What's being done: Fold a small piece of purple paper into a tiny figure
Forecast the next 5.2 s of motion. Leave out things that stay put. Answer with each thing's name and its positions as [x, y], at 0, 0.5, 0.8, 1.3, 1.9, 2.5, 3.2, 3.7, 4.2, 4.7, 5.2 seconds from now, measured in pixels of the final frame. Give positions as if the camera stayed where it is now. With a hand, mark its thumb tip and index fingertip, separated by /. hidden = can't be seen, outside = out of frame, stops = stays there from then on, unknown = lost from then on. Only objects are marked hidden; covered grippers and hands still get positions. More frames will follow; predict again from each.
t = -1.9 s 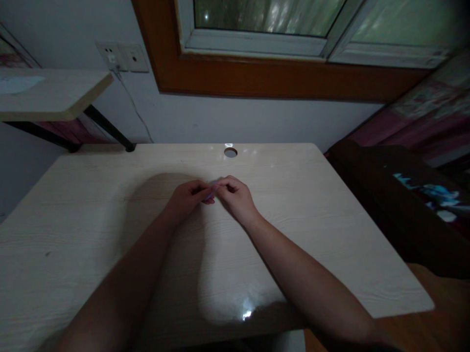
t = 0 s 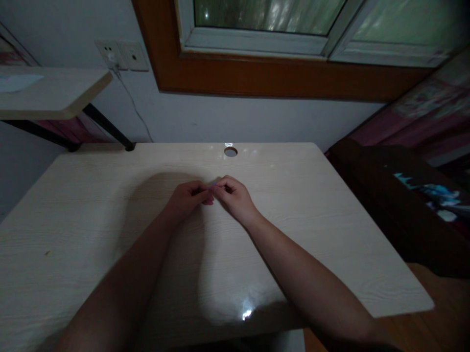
small folded purple paper: [211, 187] [211, 192] [211, 185] [207, 182] stops
left hand: [215, 192]/[211, 196] [214, 192]/[212, 197] [213, 187]/[210, 192] [208, 182]/[207, 186] [211, 184]/[210, 187] [209, 186]/[207, 187] [210, 185]/[207, 185] stops

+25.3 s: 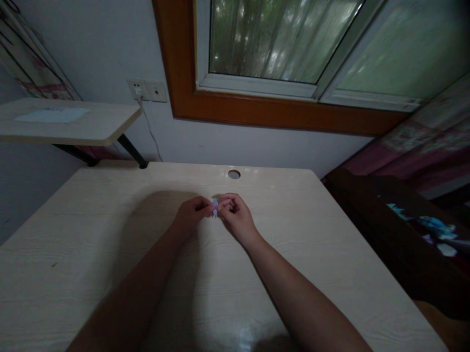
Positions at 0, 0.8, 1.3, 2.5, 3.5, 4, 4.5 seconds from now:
right hand: [218, 207]/[221, 198] [219, 205]/[222, 198] [219, 205]/[217, 206] stops

